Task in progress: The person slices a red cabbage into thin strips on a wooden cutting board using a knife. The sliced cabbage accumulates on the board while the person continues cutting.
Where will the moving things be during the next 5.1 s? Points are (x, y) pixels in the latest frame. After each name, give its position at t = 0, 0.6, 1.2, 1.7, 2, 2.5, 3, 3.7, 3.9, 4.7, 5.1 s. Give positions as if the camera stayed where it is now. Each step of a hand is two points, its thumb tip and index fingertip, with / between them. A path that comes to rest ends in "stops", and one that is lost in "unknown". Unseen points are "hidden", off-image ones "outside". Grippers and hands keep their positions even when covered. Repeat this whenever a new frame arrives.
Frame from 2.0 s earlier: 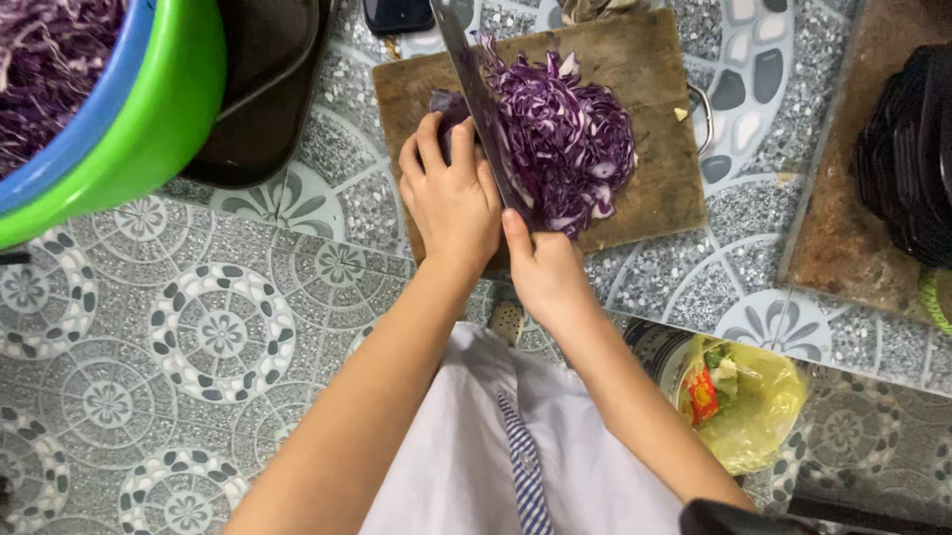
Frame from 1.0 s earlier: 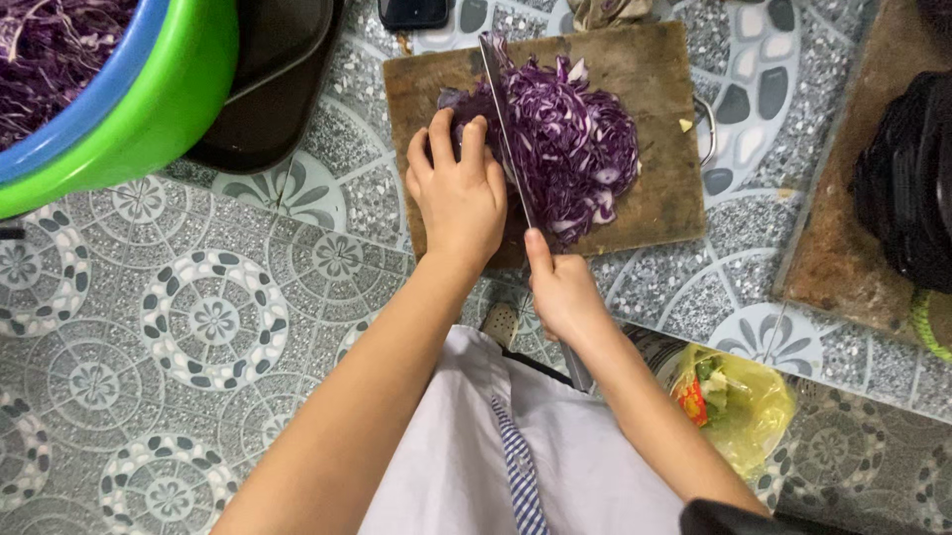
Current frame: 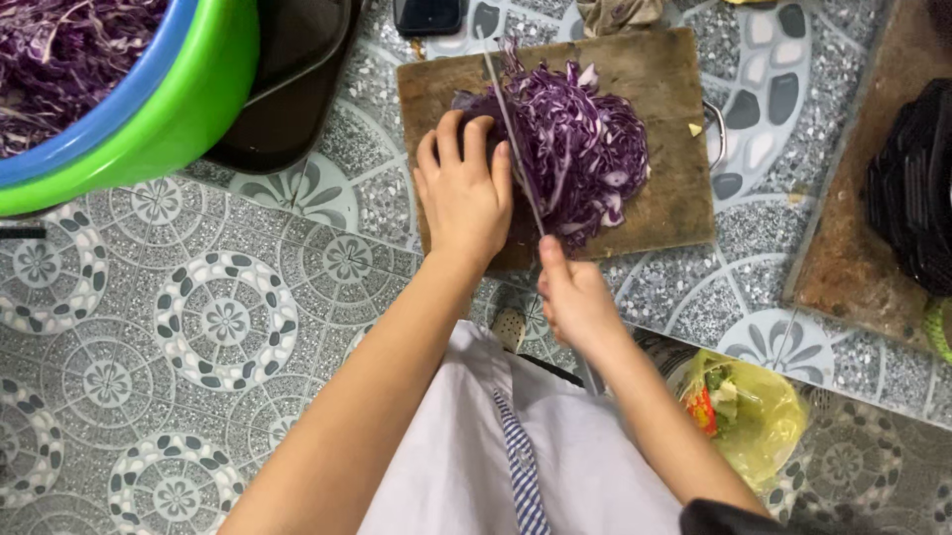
steel kitchen knife: (519, 163) (504, 149) (515, 162) (520, 169) (518, 141) (530, 158) (522, 174) (516, 135) (525, 179) (526, 147) (528, 169)
right hand: (551, 239)/(550, 296) (533, 242)/(539, 301) (536, 242)/(542, 298) (534, 249)/(538, 291) (529, 219)/(535, 271) (545, 226)/(546, 284) (544, 260)/(541, 316) (535, 218)/(536, 276) (543, 252)/(543, 310) (543, 215)/(543, 273) (544, 241)/(543, 298)

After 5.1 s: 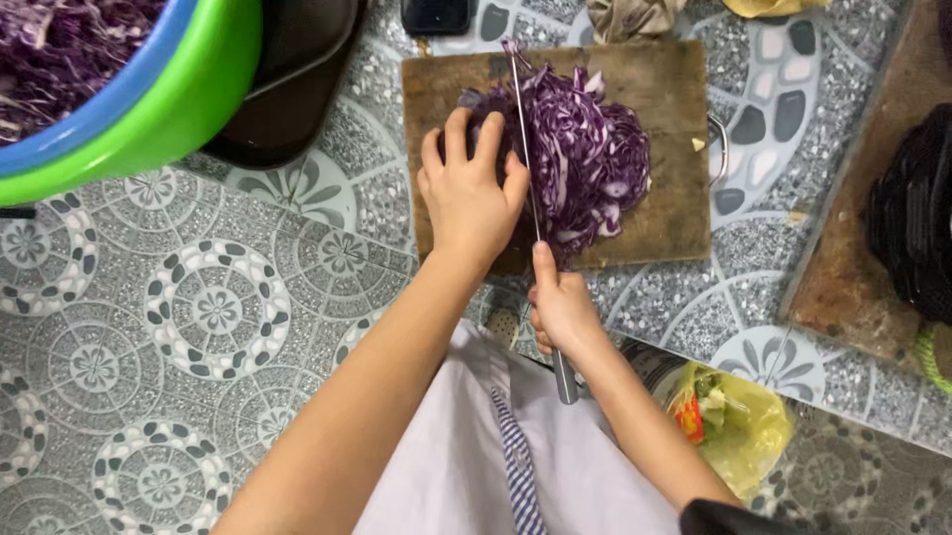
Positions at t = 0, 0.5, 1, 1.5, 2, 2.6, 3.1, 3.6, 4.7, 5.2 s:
steel kitchen knife: (530, 172) (522, 144) (526, 148) (538, 158) (551, 153) (547, 142) (525, 144) (534, 162) (523, 183) (539, 176)
left hand: (513, 161)/(498, 117) (508, 156)/(492, 112) (513, 151)/(495, 104) (520, 156)/(501, 110) (514, 158)/(490, 105) (520, 152)/(491, 108) (517, 147)/(487, 103) (513, 138)/(497, 108) (503, 148)/(493, 125) (506, 146)/(492, 122)
right hand: (542, 245)/(538, 303) (537, 205)/(536, 263) (540, 207)/(540, 265) (544, 225)/(546, 268) (567, 228)/(579, 241) (557, 235)/(566, 206) (532, 250)/(561, 185) (545, 241)/(540, 214) (528, 254)/(531, 220) (542, 260)/(542, 226)

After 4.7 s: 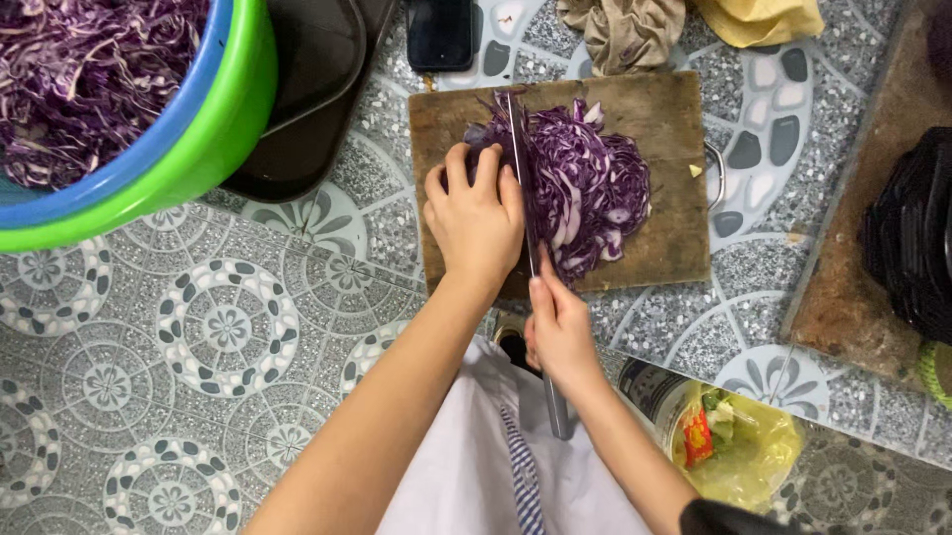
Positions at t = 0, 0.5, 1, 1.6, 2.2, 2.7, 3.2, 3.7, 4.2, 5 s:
steel kitchen knife: (527, 205) (542, 198) (523, 199) (521, 205) (521, 187) (526, 182) (527, 180) (531, 179) (554, 179) (530, 183)
right hand: (533, 274)/(535, 240) (547, 280)/(546, 246) (533, 281)/(532, 247) (525, 277)/(533, 243) (526, 266)/(533, 234) (528, 262)/(546, 228) (530, 258)/(542, 227) (537, 253)/(546, 225) (559, 255)/(555, 228) (548, 266)/(561, 253)

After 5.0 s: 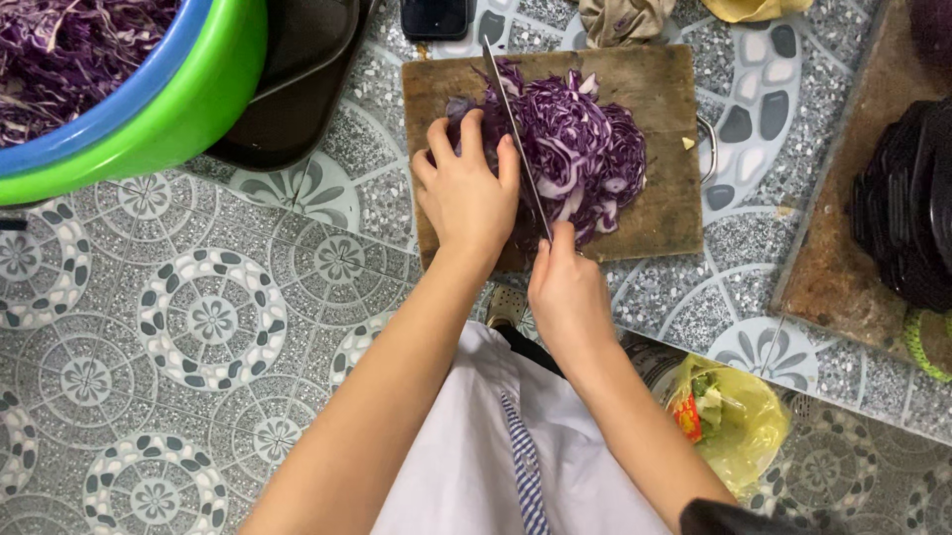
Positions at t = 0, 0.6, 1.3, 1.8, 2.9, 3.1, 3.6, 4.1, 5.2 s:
steel kitchen knife: (524, 160) (527, 173) (506, 165) (503, 177) (503, 157) (507, 190) (520, 171) (507, 184) (501, 173)
left hand: (507, 144)/(476, 116) (505, 149)/(480, 124) (496, 153)/(477, 126) (489, 153)/(475, 128) (486, 148)/(473, 124) (485, 149)/(473, 128) (483, 141)/(468, 121) (485, 140)/(468, 119) (482, 147)/(470, 124)
right hand: (542, 244)/(555, 232) (538, 261)/(551, 247) (527, 257)/(539, 238) (524, 272)/(537, 248) (522, 255)/(537, 222) (525, 278)/(538, 253) (533, 248)/(542, 243) (521, 277)/(531, 273) (520, 265)/(530, 247)

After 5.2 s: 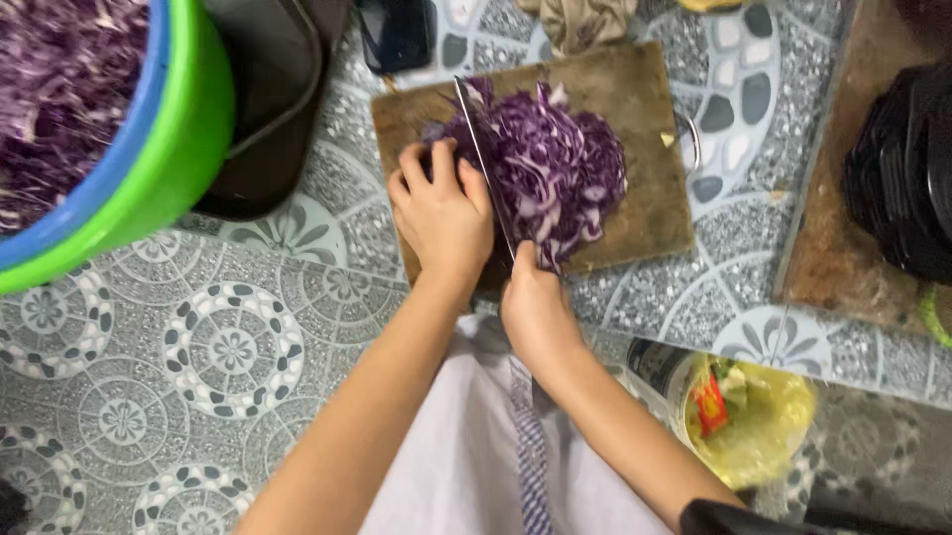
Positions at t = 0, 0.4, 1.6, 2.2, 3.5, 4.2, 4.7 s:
right hand: (519, 274)/(527, 255) (520, 268)/(525, 248) (529, 250)/(537, 235) (523, 280)/(536, 273) (519, 293)/(531, 283) (524, 295)/(536, 281) (526, 296)/(538, 281)

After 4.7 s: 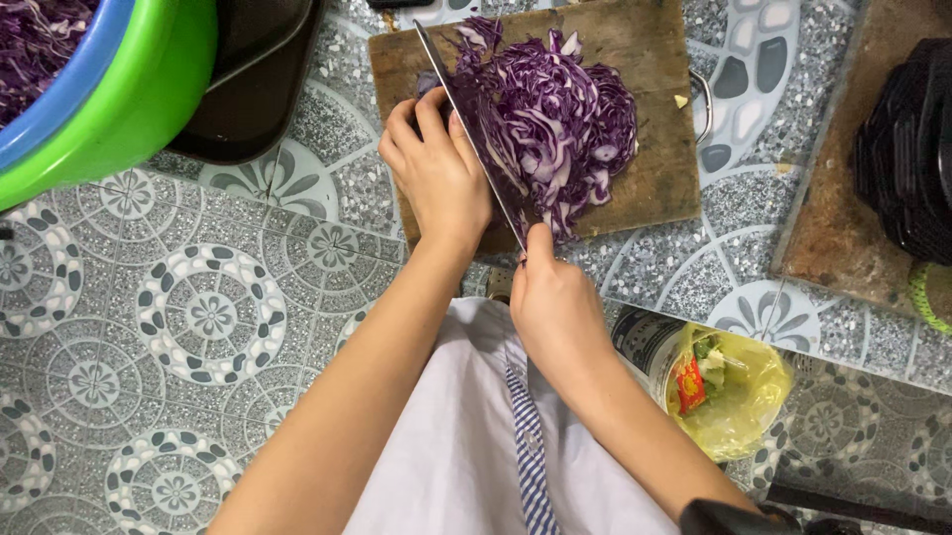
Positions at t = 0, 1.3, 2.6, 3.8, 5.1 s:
steel kitchen knife: (483, 152) (460, 126) (485, 155) (504, 159) (515, 172)
red cabbage chunk: (443, 119) (436, 128) (444, 126) (456, 124) (459, 130)
left hand: (455, 115)/(440, 93) (456, 125)/(439, 107) (462, 136)/(450, 105) (470, 113)/(452, 99) (478, 134)/(454, 105)
right hand: (521, 263)/(535, 248) (508, 242)/(521, 228) (529, 257)/(546, 230) (539, 260)/(554, 249) (546, 264)/(554, 240)

